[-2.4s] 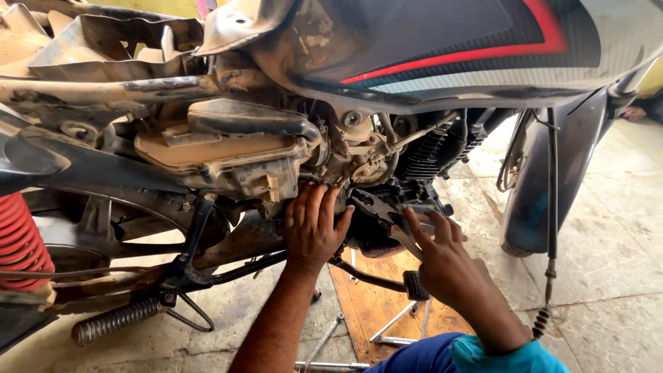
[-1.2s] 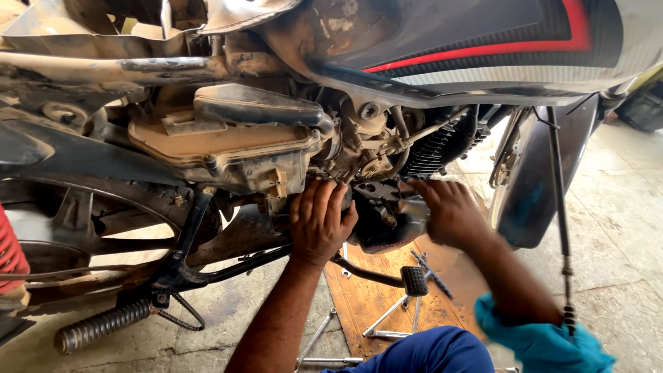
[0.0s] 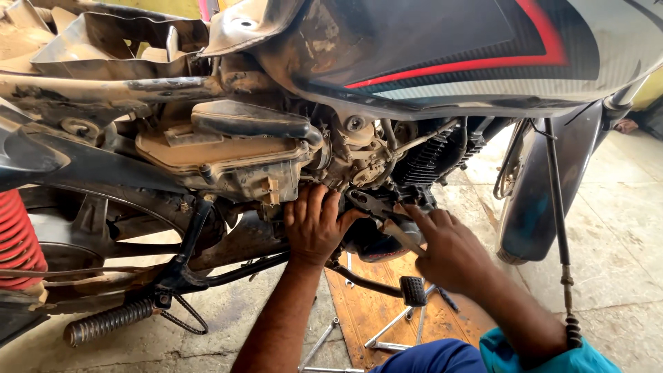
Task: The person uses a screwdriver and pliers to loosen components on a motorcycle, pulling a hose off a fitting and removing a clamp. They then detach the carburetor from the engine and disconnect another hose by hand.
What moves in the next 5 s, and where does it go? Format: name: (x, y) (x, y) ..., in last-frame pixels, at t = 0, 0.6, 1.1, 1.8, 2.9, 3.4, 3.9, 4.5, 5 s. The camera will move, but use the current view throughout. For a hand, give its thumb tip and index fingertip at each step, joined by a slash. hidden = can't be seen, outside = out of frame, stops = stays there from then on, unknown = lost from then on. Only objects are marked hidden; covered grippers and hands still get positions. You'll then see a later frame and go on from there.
metal combination pliers: (392, 218) (391, 227) (388, 225) (387, 228) (392, 219) (398, 209) (398, 202) (396, 197) (393, 214)
right hand: (427, 264)/(408, 205) (413, 277)/(408, 216) (422, 272)/(409, 211) (409, 277)/(401, 217) (432, 257)/(410, 204) (439, 236)/(410, 187) (430, 224)/(404, 182) (437, 208)/(402, 177) (423, 226)/(403, 198)

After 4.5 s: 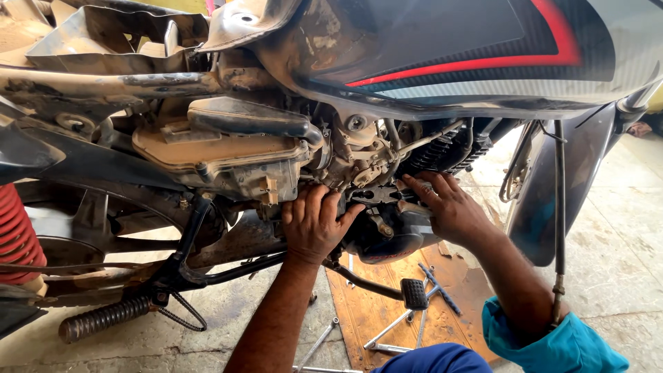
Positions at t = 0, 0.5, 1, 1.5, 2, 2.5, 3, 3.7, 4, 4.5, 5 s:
metal combination pliers: (397, 197) (393, 214) (400, 224) (390, 226) (388, 228) (384, 232) (383, 233) (434, 243) (424, 242) (408, 311) (362, 340)
left hand: (361, 207)/(334, 194) (360, 208)/(333, 196) (361, 208)/(334, 192) (363, 207)/(331, 191) (363, 208)/(333, 190) (370, 220)/(331, 191) (369, 220)/(337, 189) (391, 221)/(362, 191) (413, 168)/(391, 130) (415, 162)/(413, 129) (414, 164)/(404, 152)
right hand: (438, 209)/(403, 177) (423, 228)/(403, 198) (422, 259)/(410, 246) (411, 266)/(394, 235) (399, 259)/(393, 228) (395, 275)/(389, 224) (389, 282)/(384, 230) (435, 287)/(426, 265) (427, 285)/(418, 267) (429, 345)/(414, 325) (376, 354)/(364, 342)

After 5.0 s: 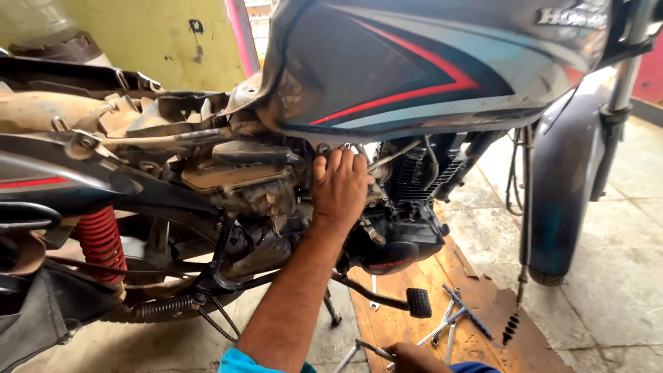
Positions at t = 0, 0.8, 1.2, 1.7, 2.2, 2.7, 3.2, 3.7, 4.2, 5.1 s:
metal combination pliers: (381, 354) (391, 336) (397, 326) stops
long screwdriver with dark red handle: hidden hidden hidden hidden hidden (407, 285) (373, 261) (375, 255) (379, 256) (403, 232)
left hand: (372, 176)/(359, 168) (320, 233)/(296, 205) (331, 184)/(310, 147) (321, 169)/(309, 138) (328, 172)/(297, 135) (326, 169)/(304, 138) (324, 168)/(305, 140) (324, 170)/(305, 142) (321, 168)/(300, 142) (320, 170)/(298, 142)

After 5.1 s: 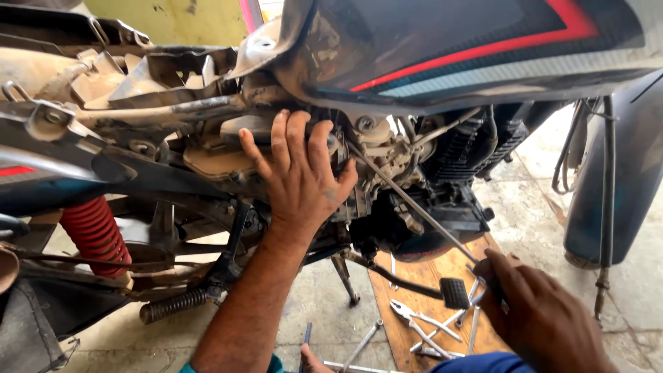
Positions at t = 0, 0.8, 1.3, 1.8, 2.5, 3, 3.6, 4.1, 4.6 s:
long screwdriver with dark red handle: (440, 230) (449, 190) (438, 223) (438, 216) (432, 226) (419, 230) (409, 239) (398, 253) (423, 223)
dusty metal carburetor: (377, 146) (377, 146) (377, 146) (373, 159) (366, 158) (361, 162) (368, 155) stops
left hand: (347, 158)/(324, 125) (356, 168)/(334, 131) (433, 252)/(415, 220) (424, 171)/(410, 159) (409, 138)/(409, 132) (402, 146)/(407, 141) (412, 142)/(414, 131) (417, 155)/(416, 143) (424, 154)/(413, 145)
right hand: (478, 294)/(485, 253) (504, 226)/(508, 198) (489, 286)/(489, 253) (490, 265)/(487, 232) (482, 283)/(480, 245) (469, 296)/(470, 259) (442, 313)/(451, 272) (438, 310)/(443, 280) (478, 322)/(474, 282)

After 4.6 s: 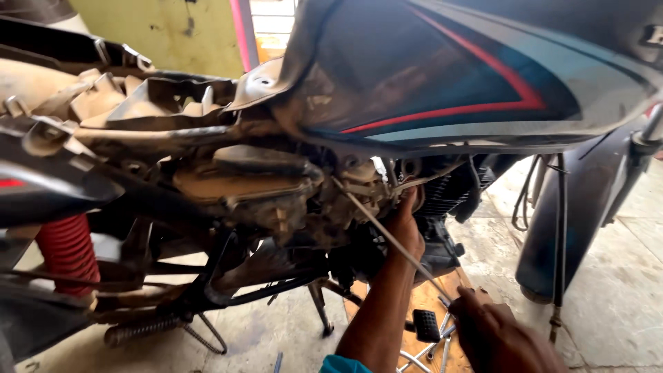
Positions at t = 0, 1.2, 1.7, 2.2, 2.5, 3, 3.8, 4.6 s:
long screwdriver with dark red handle: (409, 256) (407, 267) (424, 237) (425, 249) (418, 256) (421, 263) (422, 267) (417, 269)
dusty metal carburetor: (363, 189) (369, 192) (365, 195) (370, 195) (369, 194) (372, 197) (375, 193) (375, 200)
left hand: (413, 189)/(402, 180) (414, 202)/(410, 195) (414, 206)/(406, 200) (417, 209)/(408, 202) (418, 212)/(414, 208) (418, 216)/(413, 212) (420, 210)/(412, 201) (418, 207)/(405, 201)
right hand: (459, 357)/(456, 317) (455, 317)/(452, 286) (473, 284)/(468, 254) (470, 307)/(468, 269) (466, 319)/(467, 280) (462, 323)/(459, 289) (454, 324)/(457, 291) (454, 328)/(455, 311)

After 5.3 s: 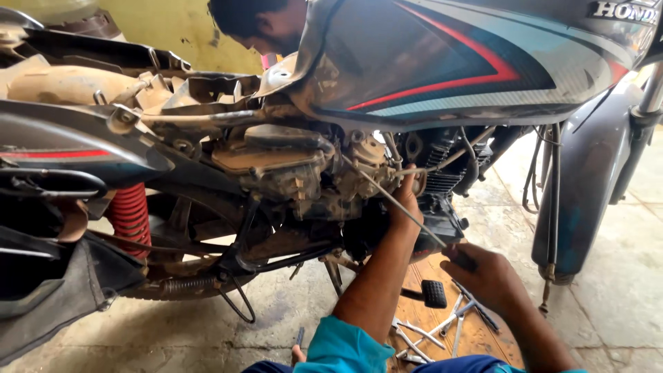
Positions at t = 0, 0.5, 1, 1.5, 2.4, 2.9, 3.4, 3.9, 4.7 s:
long screwdriver with dark red handle: (410, 216) (406, 221) (404, 215) (406, 219) (414, 228) (454, 319) outside (433, 360) (370, 327)
dusty metal carburetor: (370, 166) (366, 155) (377, 164) (373, 152) (369, 165) (373, 157) (368, 161) (376, 153) (376, 153)
left hand: (412, 169)/(399, 165) (413, 167)/(408, 171) (412, 167)/(393, 161) (415, 162)/(405, 158) (408, 176)/(403, 171) (418, 172)/(414, 168) (412, 177)/(419, 190) (339, 332)/(327, 308) (312, 360)/(303, 345)
right hand: (444, 269)/(451, 253) (432, 274)/(433, 251) (436, 269)/(442, 249) (438, 268)/(447, 248) (446, 281)/(453, 258) unknown

